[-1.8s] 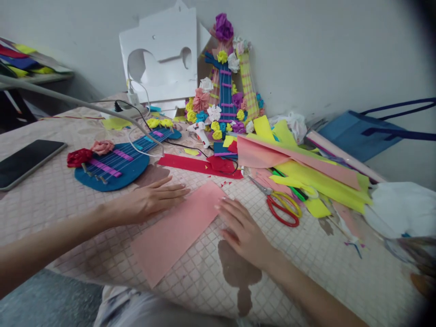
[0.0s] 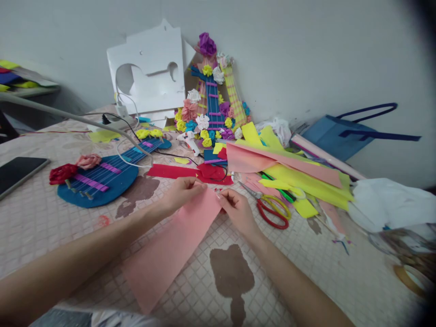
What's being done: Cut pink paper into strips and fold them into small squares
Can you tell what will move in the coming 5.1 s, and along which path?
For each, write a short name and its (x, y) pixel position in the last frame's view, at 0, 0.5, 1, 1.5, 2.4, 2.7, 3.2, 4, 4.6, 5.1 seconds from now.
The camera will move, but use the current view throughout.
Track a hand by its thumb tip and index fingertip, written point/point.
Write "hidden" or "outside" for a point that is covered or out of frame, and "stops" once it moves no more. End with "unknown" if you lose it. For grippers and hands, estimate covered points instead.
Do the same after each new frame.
pink paper strip: (177, 240) (196, 235) (198, 236) (198, 238) (198, 236) (208, 212) (209, 204) stops
left hand: (208, 185)/(202, 194) (203, 210)/(205, 187) (175, 214)/(183, 200) (176, 242)/(194, 240) (175, 231)/(191, 228) (181, 229)/(196, 210) (193, 211)/(199, 194) (194, 209)/(203, 193) stops
right hand: (218, 196)/(220, 204) (225, 191)/(225, 196) (227, 206)/(223, 197) (215, 260)/(208, 258) (215, 254)/(207, 258) (218, 226)/(218, 229) (221, 215)/(226, 199) (221, 218)/(225, 194) (221, 217)/(222, 196) (218, 219)/(221, 198)

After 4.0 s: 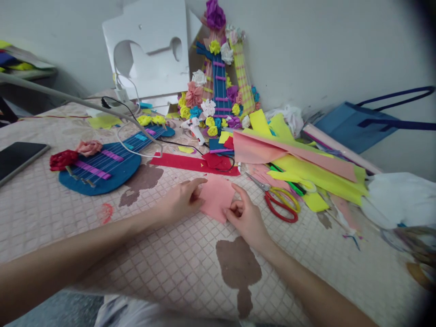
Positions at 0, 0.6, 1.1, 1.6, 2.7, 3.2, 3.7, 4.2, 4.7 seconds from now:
left hand: (199, 200)/(208, 183) (200, 198)/(208, 185) (201, 198)/(207, 186) (201, 199)/(208, 187) (202, 199)/(208, 191) (206, 207)/(210, 188) (198, 202)/(200, 184) (197, 201)/(198, 184) (205, 210)/(219, 197)
right hand: (227, 209)/(231, 185) (227, 209)/(229, 187) (224, 211)/(228, 189) (226, 211)/(225, 195) (217, 236)/(208, 217) (217, 236)/(208, 215) (233, 240)/(223, 222) (226, 241)/(216, 219) (225, 242)/(216, 220)

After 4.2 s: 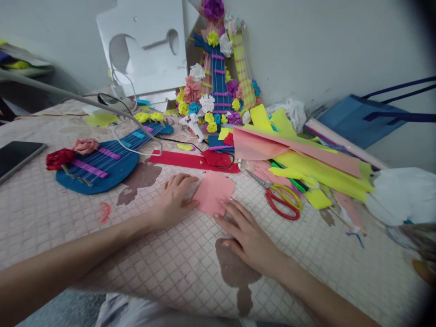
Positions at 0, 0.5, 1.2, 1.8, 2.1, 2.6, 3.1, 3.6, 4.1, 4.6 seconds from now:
pink paper strip: (214, 193) (219, 191) (219, 192) (213, 190) (213, 193) (214, 191) (217, 192) (217, 188) (201, 210) (194, 211)
left hand: (196, 199)/(197, 181) (204, 208)/(218, 195) (209, 202)/(221, 185) (203, 196)/(214, 175) (197, 182)/(208, 174) (199, 183)/(212, 176) (201, 204)/(207, 205) (206, 209)/(215, 196) (211, 198)/(206, 199) (207, 188)/(205, 192)
right hand: (226, 239)/(216, 217) (224, 240)/(215, 218) (215, 228)/(208, 203) (221, 227)/(212, 202) (240, 197)/(234, 183) (237, 199)/(231, 187) (220, 219)/(217, 215) (228, 200)/(225, 202) (221, 195)/(224, 200) (217, 194)/(221, 201)

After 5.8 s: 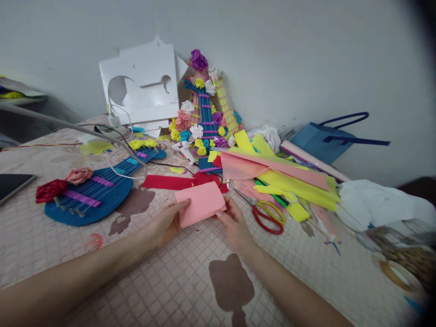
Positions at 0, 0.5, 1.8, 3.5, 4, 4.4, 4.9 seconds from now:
pink paper strip: (201, 203) (202, 206) (204, 215) (192, 197) (195, 200) (202, 209) (199, 200)
red and yellow scissors: (260, 209) (260, 209) (260, 209) (260, 206) (255, 201) (234, 205) (241, 203)
left hand: (192, 203)/(196, 198) (194, 205)/(196, 201) (200, 210)/(202, 207) (189, 197)/(190, 193) (192, 199)/(194, 196) (195, 204)/(199, 200) (191, 198)/(197, 195)
right hand: (217, 213)/(217, 201) (217, 209)/(223, 206) (225, 203)/(219, 208) (266, 213)/(270, 210) (239, 205)/(239, 203) (220, 212)/(222, 207) (228, 206)/(226, 203)

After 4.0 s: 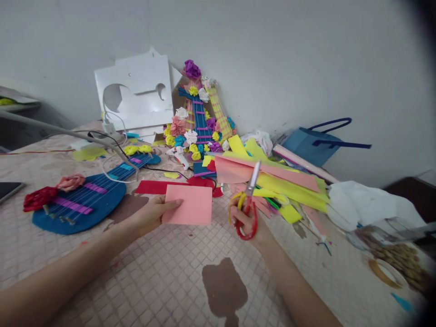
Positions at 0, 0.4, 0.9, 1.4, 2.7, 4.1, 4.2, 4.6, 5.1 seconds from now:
pink paper strip: (188, 204) (195, 213) (192, 204) (194, 207) (206, 202) (190, 219) (187, 213) (175, 198) (176, 199)
red and yellow scissors: (247, 203) (226, 208) (232, 206) (226, 211) (239, 207) (230, 215) (234, 216) (222, 246) (222, 246)
left hand: (185, 203)/(187, 201) (188, 208)/(192, 204) (184, 203)/(190, 200) (175, 191)/(192, 195) (197, 203)/(204, 199) (191, 217)/(199, 209) (187, 210)/(195, 202) (178, 193)/(183, 186) (176, 194)/(183, 185)
right hand: (231, 208)/(231, 206) (212, 215)/(215, 210) (220, 210)/(219, 206) (211, 218)/(217, 218) (221, 210)/(224, 209) (215, 223)/(214, 218) (223, 219)/(216, 219) (232, 227)/(201, 261) (229, 226)/(202, 262)

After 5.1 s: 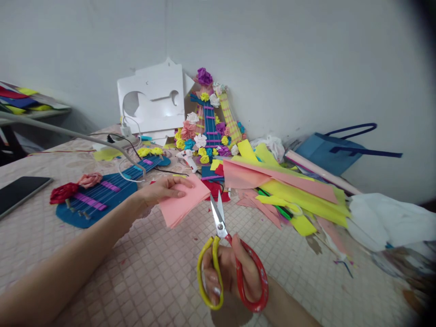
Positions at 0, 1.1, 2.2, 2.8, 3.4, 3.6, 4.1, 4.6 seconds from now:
pink paper strip: (183, 201) (182, 205) (181, 205) (182, 205) (184, 210) stops
left hand: (183, 196)/(191, 187) (182, 205)/(187, 202) (181, 204)/(187, 202) (182, 205)/(187, 203) (184, 211)/(190, 209) stops
right hand: (236, 233)/(206, 268) (233, 234)/(210, 276) (232, 235)/(212, 278) (231, 235)/(219, 276) (232, 234)/(216, 277) stops

